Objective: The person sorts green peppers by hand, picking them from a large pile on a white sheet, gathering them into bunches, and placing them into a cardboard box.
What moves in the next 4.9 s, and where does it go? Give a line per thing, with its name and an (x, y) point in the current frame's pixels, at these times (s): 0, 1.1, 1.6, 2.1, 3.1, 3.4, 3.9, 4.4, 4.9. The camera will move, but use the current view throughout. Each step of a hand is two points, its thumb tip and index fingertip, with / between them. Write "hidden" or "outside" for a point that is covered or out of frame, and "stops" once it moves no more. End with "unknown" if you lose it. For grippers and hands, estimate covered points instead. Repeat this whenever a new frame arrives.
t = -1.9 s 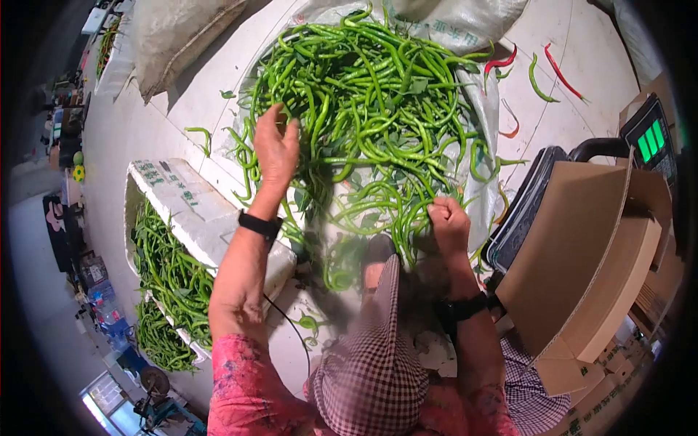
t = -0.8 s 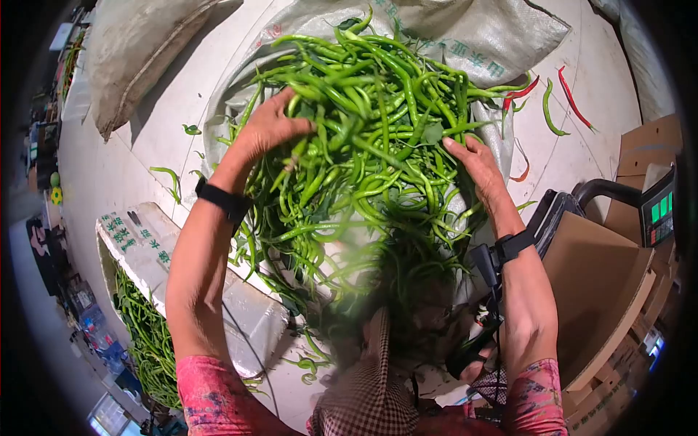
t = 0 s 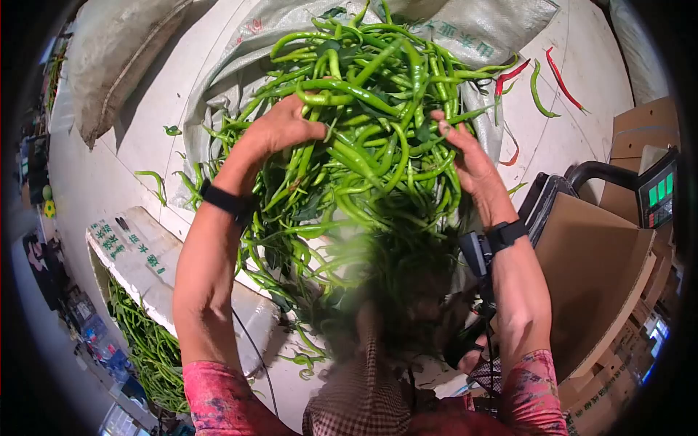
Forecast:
bunch of green peppers: hidden (364, 239) (373, 236) (390, 293) outside hidden hidden outside outside
pile of green peppers: (365, 120) (448, 263) (467, 319) stops
curved green pepper: hidden hidden hidden hidden hidden hidden hidden outside (552, 430)
left hand: (324, 134)/(334, 101) (326, 273)/(322, 241) (365, 255)/(350, 228) (400, 323)/(394, 303) outside unknown
right hand: (437, 130)/(427, 119) (452, 262)/(451, 217) (434, 265)/(432, 227) (470, 288)/(463, 257) outside unknown

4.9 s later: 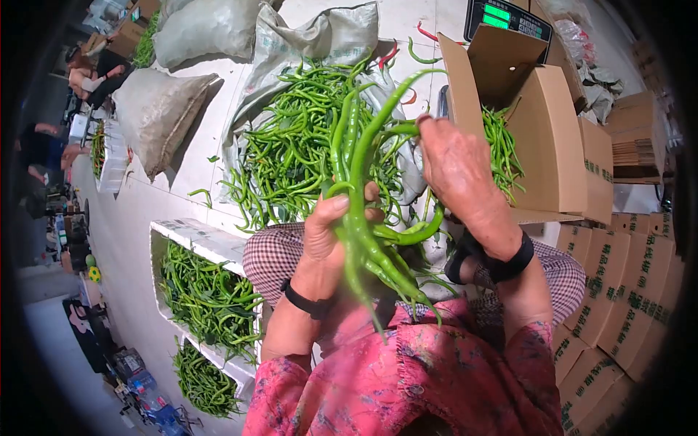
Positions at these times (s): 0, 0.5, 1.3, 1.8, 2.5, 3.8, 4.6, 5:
bunch of green peppers: (358, 207) (343, 200) (361, 200) (358, 211) (356, 206) (366, 203) (366, 205) (350, 208)
curved green pepper: (401, 129) (462, 103) hidden hidden hidden hidden hidden hidden
long green pepper: (360, 163) (339, 166) (398, 168) (463, 167) (509, 153) hidden hidden hidden
left hand: (343, 198)/(364, 163) (318, 196)/(347, 173) (378, 206)/(375, 170) (349, 199)/(357, 171) (344, 195)/(353, 169) (369, 199)/(377, 179) (366, 197)/(371, 184) (322, 196)/(328, 180)
right hand: (431, 144)/(428, 137) (470, 124)/(477, 117) (389, 179)/(372, 177) (447, 182)/(440, 180) (511, 162)/(488, 153) (385, 230)/(387, 222) (390, 213)/(384, 199) (448, 277)/(450, 263)

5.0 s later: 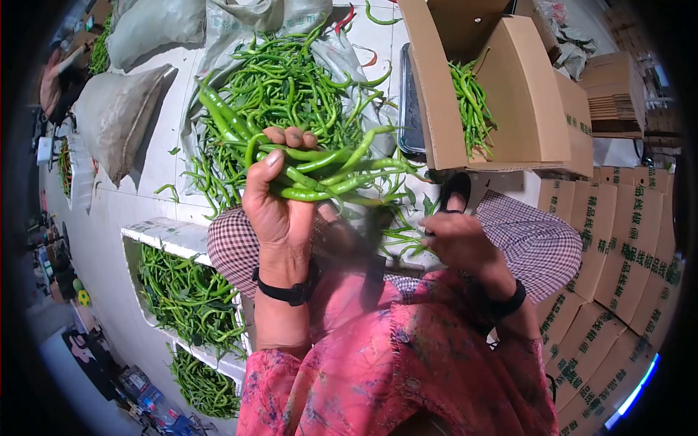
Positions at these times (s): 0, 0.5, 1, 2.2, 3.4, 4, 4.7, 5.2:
bunch of green peppers: (305, 169) (315, 176) (334, 150) (346, 178) (322, 169) (349, 168) (376, 170) (372, 208)
long green pepper: hidden hidden (299, 96) (362, 127) (497, 171) (459, 109) (425, 78) (509, 94)
left hand: (270, 158)/(275, 140) (303, 158)/(310, 127) (376, 176)/(372, 158) (317, 143)/(338, 125) (273, 138)/(290, 127) (328, 142)/(351, 135) (401, 182)/(392, 167) (339, 134)/(362, 134)
right hand: (431, 239)/(430, 224) (382, 194)/(366, 175) (336, 139)/(351, 126) (383, 192)/(370, 182) (458, 253)/(456, 247) (384, 178)/(380, 171) (386, 154)/(372, 141) (486, 86)/(459, 82)

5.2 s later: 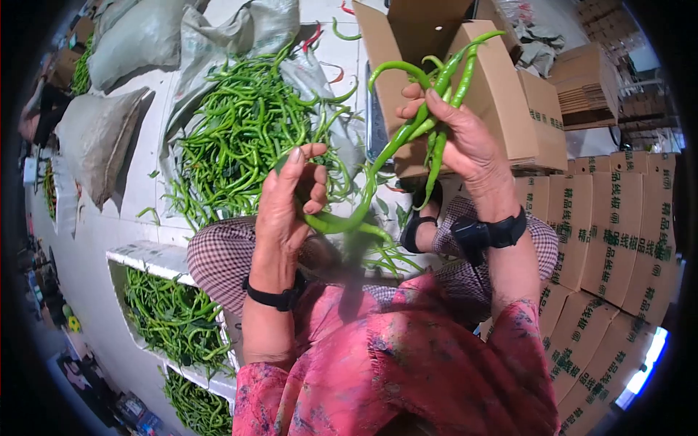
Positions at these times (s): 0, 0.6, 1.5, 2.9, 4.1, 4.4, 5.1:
bunch of green peppers: (333, 218) (332, 228) (338, 233) (381, 174) (435, 101) (435, 101) hidden
long green pepper: (458, 96) (520, 67) hidden hidden hidden hidden hidden
left hand: (296, 150)/(320, 149) (278, 152)/(309, 143) (268, 152)/(309, 137) (349, 245)/(351, 232) (258, 199)/(261, 199) (280, 195)/(284, 196) (295, 198)/(298, 197)
right hand: (433, 91)/(408, 91) (499, 50)/(474, 35) (388, 225)/(364, 225) (408, 196)/(385, 171) (489, 96)/(484, 91) (467, 59)/(463, 56) (440, 87)/(436, 83)

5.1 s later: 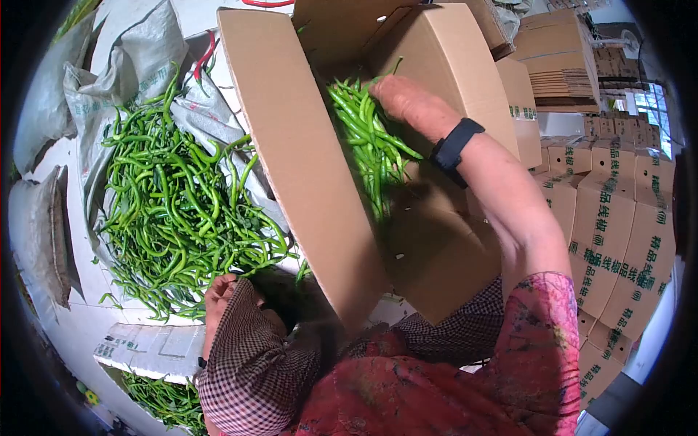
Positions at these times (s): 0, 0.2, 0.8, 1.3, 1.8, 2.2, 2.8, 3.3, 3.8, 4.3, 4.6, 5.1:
bunch of green peppers: hidden hidden hidden hidden hidden hidden hidden hidden (180, 227) (182, 230) (164, 245) (189, 246)
slender green pepper: (369, 85) (372, 86) (396, 103) (385, 111) (379, 97) (383, 112) hidden hidden hidden hidden hidden hidden
left hand: (233, 285)/(236, 281) (236, 285)/(238, 282) (238, 281)/(242, 280) (245, 278)/(248, 277) (250, 279)/(251, 277) (254, 279)/(255, 277) (210, 285)/(213, 282) (121, 241)/(114, 234) (157, 242)/(131, 233) (178, 246)/(158, 231) (160, 253)/(152, 237) (184, 253)/(184, 245)
right hand: (384, 103)/(377, 96) (385, 110)/(374, 99) (405, 127)/(405, 128) (385, 151)/(385, 127) (396, 139)/(413, 125) (404, 157)/(398, 137) (427, 199)/(420, 166) (274, 332)/(271, 317) (211, 210)/(224, 198) (190, 229)/(191, 199) (163, 238)/(163, 208) (208, 222)/(229, 188)

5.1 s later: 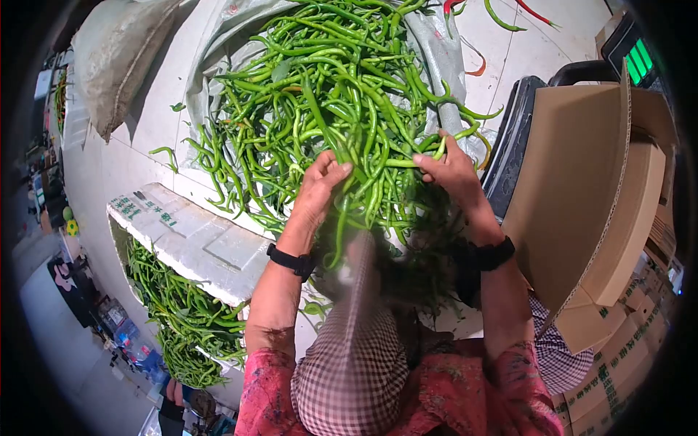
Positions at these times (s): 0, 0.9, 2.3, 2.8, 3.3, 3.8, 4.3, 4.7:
bunch of green peppers: (358, 163) (361, 140) (309, 119) (276, 125) hidden outside (503, 402) (495, 374)
left hand: (349, 168)/(346, 157) (374, 180)/(342, 156) (332, 151)/(328, 120) (305, 217)/(337, 91) unknown
right hand: (417, 159)/(441, 138) (367, 141)/(382, 116) (359, 201)/(346, 138) (460, 238)/(451, 209) (534, 327)/(489, 287) outside/(515, 410) (606, 360)/(598, 338) (622, 311)/(607, 300)

